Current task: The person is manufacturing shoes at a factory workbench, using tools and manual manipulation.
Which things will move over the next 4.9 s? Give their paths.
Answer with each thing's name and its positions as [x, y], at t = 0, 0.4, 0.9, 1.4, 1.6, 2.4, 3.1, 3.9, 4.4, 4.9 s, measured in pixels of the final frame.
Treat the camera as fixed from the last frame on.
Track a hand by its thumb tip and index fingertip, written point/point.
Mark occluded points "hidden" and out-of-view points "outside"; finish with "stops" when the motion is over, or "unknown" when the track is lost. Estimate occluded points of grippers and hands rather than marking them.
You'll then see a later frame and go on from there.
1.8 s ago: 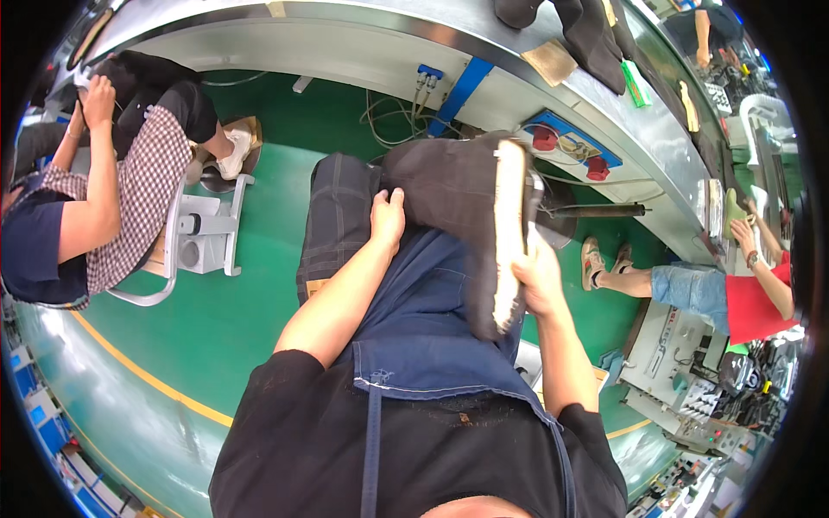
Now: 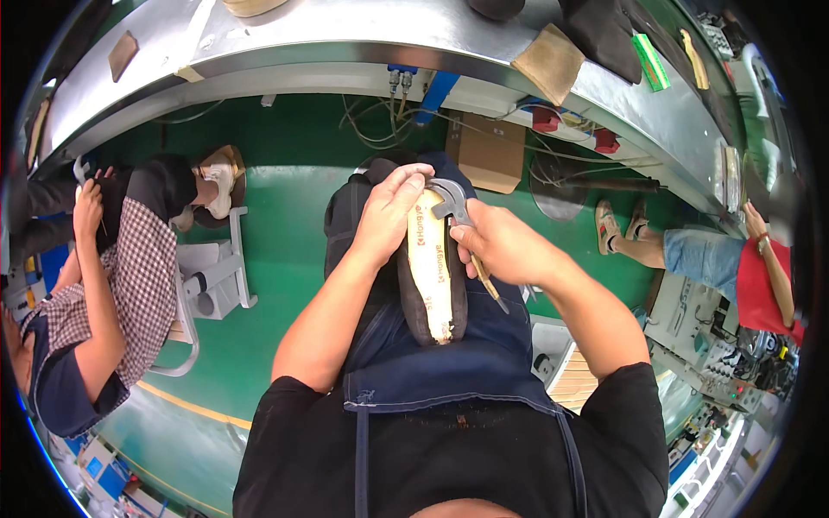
metal lasting pliers: [464, 233] [445, 177] [435, 180] [465, 201] [471, 254] [479, 275] [411, 187] [420, 191] [431, 201] [434, 284]
left hand: [419, 183]/[433, 171] [418, 192]/[429, 170] [416, 199]/[426, 172] [433, 259]/[391, 220] [412, 265]/[392, 240] [421, 230]/[399, 192] [426, 230]/[393, 193] [430, 232]/[394, 194] [430, 244]/[395, 211] [448, 308]/[431, 269]
right hand: [454, 229]/[466, 240] [464, 213]/[453, 170] [449, 217]/[438, 168] [457, 231]/[456, 205] [472, 266]/[467, 253] [480, 288]/[489, 275] [436, 204]/[414, 175] [448, 204]/[433, 180] [455, 219]/[443, 184] [463, 302]/[444, 270]

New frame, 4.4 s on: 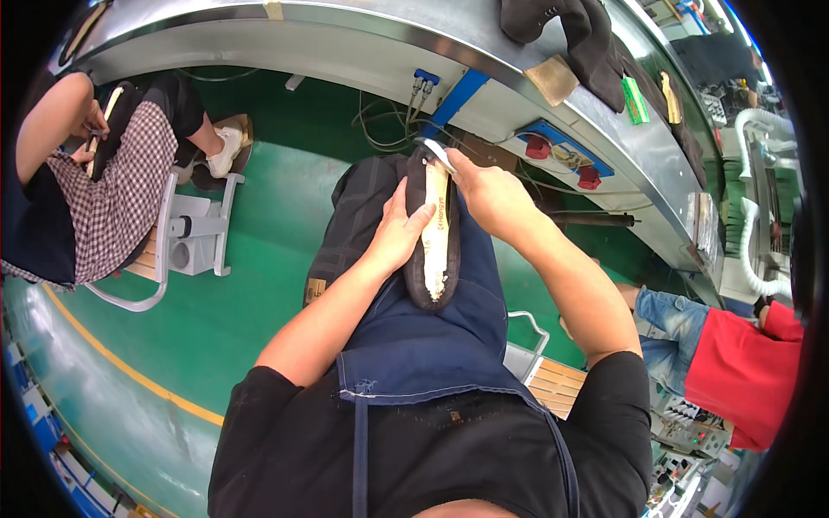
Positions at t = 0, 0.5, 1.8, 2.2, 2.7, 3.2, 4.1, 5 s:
dark suede tall boot: [433, 231] [429, 215] [483, 173] [477, 179] [480, 180] [483, 180] [464, 174] [472, 175]
metal lasting pliers: [444, 161] [434, 235] [507, 214] [511, 208] [533, 192] [523, 174] [477, 172] [437, 168]
left hand: [432, 205]/[402, 180] [438, 271]/[424, 240] [488, 150]/[460, 152] [464, 205]/[473, 153] [458, 201]/[478, 163] [462, 203]/[480, 174] [438, 200]/[415, 138] [435, 200]/[391, 132]
right hand: [463, 178]/[456, 150] [458, 256]/[445, 223] [511, 228]/[496, 213] [504, 213]/[498, 214] [529, 213]/[527, 194] [519, 192]/[529, 167] [477, 201]/[486, 167] [447, 189]/[451, 158]

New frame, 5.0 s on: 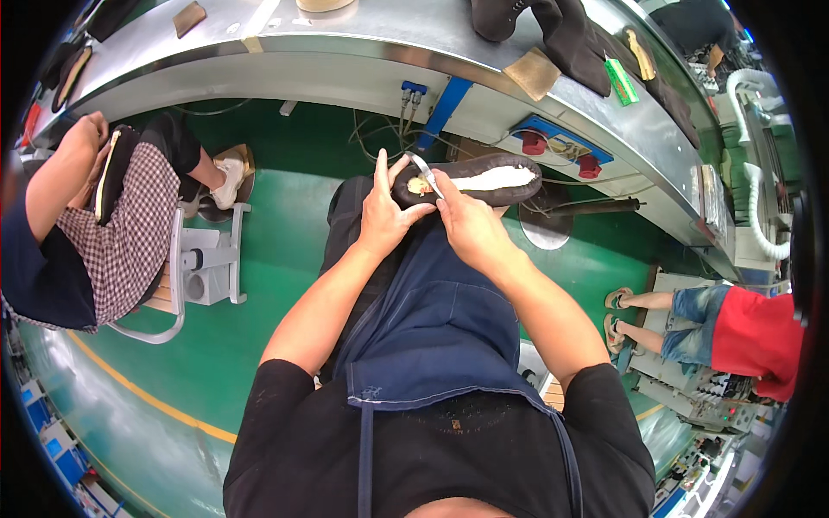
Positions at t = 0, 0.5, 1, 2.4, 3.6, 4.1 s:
dark suede tall boot: [466, 181] [457, 180] [469, 178] [559, 35] outside outside
metal lasting pliers: [430, 179] [463, 171] [629, 137] hidden hidden hidden
dark suede tall boot: [560, 32] [560, 32] [560, 32] hidden outside outside
left hand: [434, 210]/[383, 148] [428, 211]/[401, 144] [439, 200]/[453, 154] [268, 23]/outside [417, 1]/outside [426, 17]/outside
right hand: [442, 199]/[442, 167] [473, 199]/[475, 168] [625, 156]/[637, 145] [694, 197]/[682, 128] outside unknown

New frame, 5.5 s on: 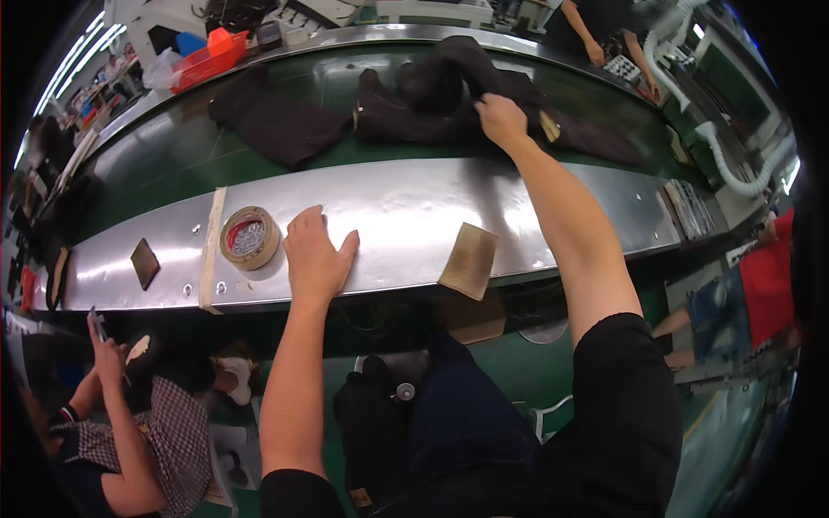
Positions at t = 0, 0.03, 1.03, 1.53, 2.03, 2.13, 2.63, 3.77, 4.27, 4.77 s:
dark suede tall boot with zipper: [434, 123] [432, 123] [557, 122] [586, 186] [538, 169] [532, 167] [511, 160] [491, 166] [525, 198] [583, 260]
dark suede tall boot with zipper: [272, 122] [272, 122] [272, 122] [272, 122] [272, 122] [272, 122] [269, 122] [230, 100] [272, 142] [332, 201]
left hand: [350, 236]/[318, 208] [350, 236]/[319, 208] [343, 234]/[312, 207] [262, 228]/[251, 202] [250, 213]/[242, 189] [263, 199]/[255, 175] [277, 166]/[247, 151] [156, 41]/[175, 35] unknown
right hand: [479, 111]/[482, 114] [474, 102]/[477, 105] [509, 8]/[508, 15] [497, 204]/[511, 166] [481, 210]/[484, 192] [482, 211]/[485, 194] [491, 208]/[489, 198] [496, 204]/[498, 191] [489, 199]/[485, 191] [476, 198]/[479, 184]

